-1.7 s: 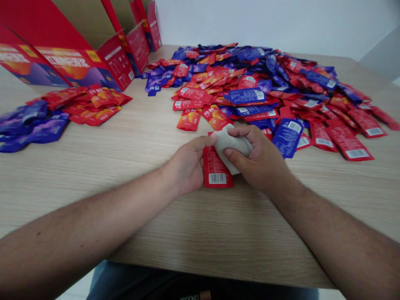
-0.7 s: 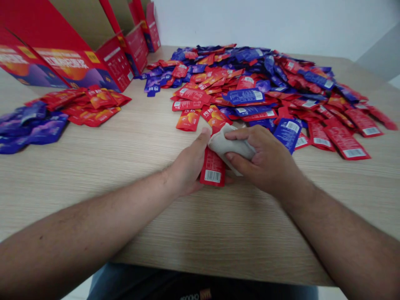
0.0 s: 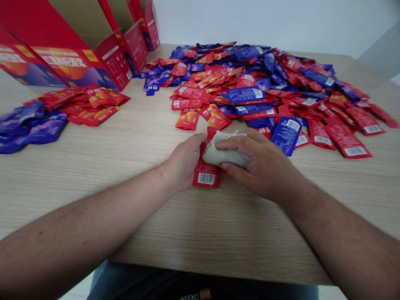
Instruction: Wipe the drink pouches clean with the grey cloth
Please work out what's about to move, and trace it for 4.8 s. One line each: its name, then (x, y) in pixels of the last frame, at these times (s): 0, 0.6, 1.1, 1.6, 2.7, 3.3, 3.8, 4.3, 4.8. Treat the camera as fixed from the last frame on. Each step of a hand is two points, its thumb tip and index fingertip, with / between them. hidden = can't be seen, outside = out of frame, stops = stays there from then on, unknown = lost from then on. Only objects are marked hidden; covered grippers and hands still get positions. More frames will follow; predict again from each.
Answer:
grey cloth: (223, 151) (225, 144) (214, 169) (210, 175) (218, 162) (221, 158) (219, 163) (219, 151) (212, 169)
red drink pouch: (207, 165) (210, 161) (210, 148) (209, 150) (202, 155) (197, 146) (198, 149) (204, 161) (206, 148)
left hand: (212, 135)/(232, 134) (212, 136)/(233, 136) (209, 133)/(228, 133) (207, 132)/(226, 135) (206, 131)/(224, 135) (193, 122)/(211, 121) (194, 123)/(214, 122) (205, 128)/(225, 130) (203, 128)/(223, 133)
right hand: (223, 166)/(213, 151) (224, 163)/(215, 147) (220, 179)/(204, 171) (220, 182)/(203, 174) (221, 179)/(206, 168) (225, 171)/(212, 159) (224, 171)/(211, 158) (220, 171)/(208, 157) (220, 175)/(206, 164)

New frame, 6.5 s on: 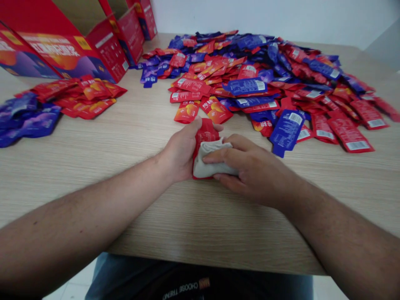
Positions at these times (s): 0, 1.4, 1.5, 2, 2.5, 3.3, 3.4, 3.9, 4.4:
grey cloth: (211, 160) (225, 152) (226, 157) (214, 160) (214, 152) (220, 137) (222, 135) (223, 135) (212, 158)
red drink pouch: (205, 140) (199, 145) (200, 146) (200, 144) (201, 142) (208, 159) (209, 158) (208, 157) (201, 142)
left hand: (203, 121)/(222, 127) (191, 116)/(214, 119) (192, 116)/(214, 119) (196, 118)/(219, 121) (197, 118)/(221, 127) (206, 116)/(232, 121) (206, 117)/(232, 121) (208, 114)/(231, 123) (200, 114)/(221, 130)
right hand: (217, 174)/(203, 165) (233, 165)/(218, 156) (232, 165)/(218, 156) (221, 169)/(206, 159) (217, 171)/(202, 160) (222, 151)/(214, 134) (222, 151)/(214, 133) (224, 148)/(217, 129) (216, 174)/(201, 162)

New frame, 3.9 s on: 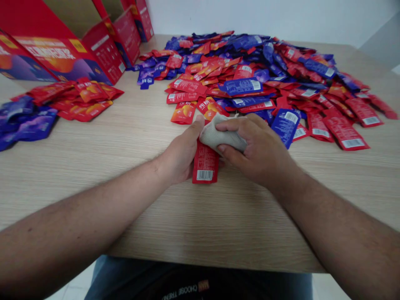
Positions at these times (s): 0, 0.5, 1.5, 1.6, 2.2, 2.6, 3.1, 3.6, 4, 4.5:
grey cloth: (220, 135) (209, 158) (217, 148) (215, 150) (220, 136) (221, 136) (206, 167) (215, 148) (221, 136) (227, 131)
red drink pouch: (206, 157) (198, 143) (198, 151) (197, 152) (204, 156) (205, 156) (204, 143) (199, 164) (204, 160) (206, 159)
left hand: (204, 115)/(227, 123) (196, 115)/(218, 130) (195, 115)/(217, 124) (196, 116)/(220, 124) (202, 115)/(226, 126) (202, 115)/(226, 126) (195, 115)/(218, 130) (201, 117)/(229, 125) (204, 114)/(228, 128) (208, 118)/(228, 142)
right hand: (221, 148)/(214, 129) (214, 174)/(198, 162) (221, 160)/(209, 146) (220, 158)/(209, 144) (221, 148)/(213, 131) (220, 152)/(211, 134) (213, 177)/(196, 167) (218, 162)/(206, 149) (222, 148)/(214, 131) (228, 141)/(220, 123)

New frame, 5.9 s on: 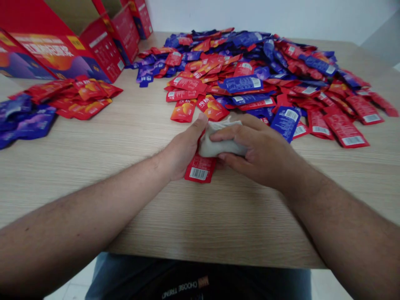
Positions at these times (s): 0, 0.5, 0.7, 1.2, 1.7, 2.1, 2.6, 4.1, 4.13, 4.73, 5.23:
grey cloth: (219, 141) (230, 121) (212, 148) (222, 148) (228, 122) (240, 122) (222, 143) (220, 147) (218, 149) (224, 128) (227, 127)
red drink pouch: (201, 163) (205, 155) (199, 169) (200, 150) (203, 153) (199, 163) (202, 155) (196, 140) (196, 140) (203, 151) (204, 152)
left hand: (204, 113)/(229, 128) (206, 111)/(228, 132) (203, 112)/(229, 126) (200, 110)/(227, 123) (198, 114)/(227, 131) (207, 129)/(218, 120) (209, 126)/(209, 124) (197, 110)/(214, 121) (196, 109)/(213, 120) (200, 111)/(224, 126) (200, 111)/(226, 130)
right hand: (222, 151)/(210, 137) (228, 136)/(220, 117) (216, 164)/(203, 151) (227, 160)/(212, 149) (227, 135)/(220, 118) (235, 129)/(234, 111) (227, 156)/(216, 142) (223, 163)/(210, 151) (223, 162)/(210, 151) (222, 143)/(215, 124) (226, 139)/(220, 122)

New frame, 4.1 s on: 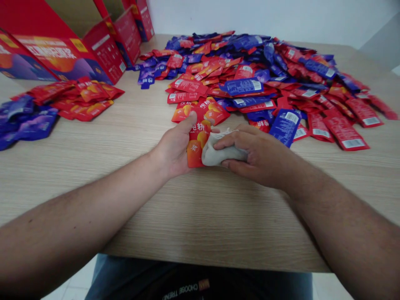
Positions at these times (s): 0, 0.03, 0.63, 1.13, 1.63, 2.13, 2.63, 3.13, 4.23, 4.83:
grey cloth: (221, 149) (220, 151) (226, 131) (229, 129) (232, 136) (223, 149) (221, 150) (218, 151) (217, 149) (224, 141)
red drink pouch: (198, 142) (197, 141) (205, 153) (205, 153) (197, 149) (87, 104) hidden hidden hidden hidden
red drink pouch: (184, 112) (184, 112) (184, 112) (184, 112) (184, 112) (184, 112) (184, 112) (184, 112) (171, 136) (199, 123)
left hand: (199, 112)/(216, 123) (198, 111)/(215, 122) (202, 113)/(226, 128) (202, 113)/(228, 132) (206, 142)/(214, 127) (98, 88)/(94, 84) (16, 36)/outside (160, 102)/(158, 101) (175, 129)/(170, 126) (185, 109)/(205, 113)
right hand: (225, 165)/(211, 153) (225, 164)/(212, 152) (224, 145)/(217, 126) (228, 141)/(222, 125) (228, 142)/(226, 128) (222, 152)/(215, 141) (221, 154)/(214, 144) (219, 156)/(210, 144) (217, 152)/(210, 139) (223, 145)/(218, 132)

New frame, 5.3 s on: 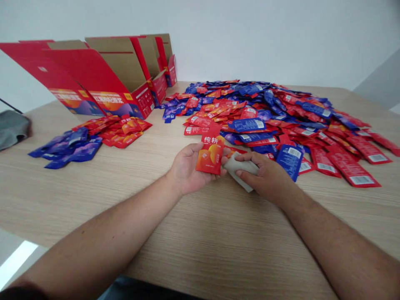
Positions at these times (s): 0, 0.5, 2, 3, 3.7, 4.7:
red drink pouch: (210, 156) (218, 184) (218, 180) (218, 181) (217, 188) (218, 182)
left hand: (204, 144)/(223, 146) (215, 151)/(240, 163) (216, 153)/(237, 170) (215, 151)/(236, 168) (216, 152)/(237, 170) (212, 152)/(237, 171)
right hand: (237, 171)/(234, 160) (234, 180)/(228, 166) (238, 176)/(232, 161) (237, 176)/(231, 161) (236, 178)/(229, 162) (238, 174)/(232, 159)

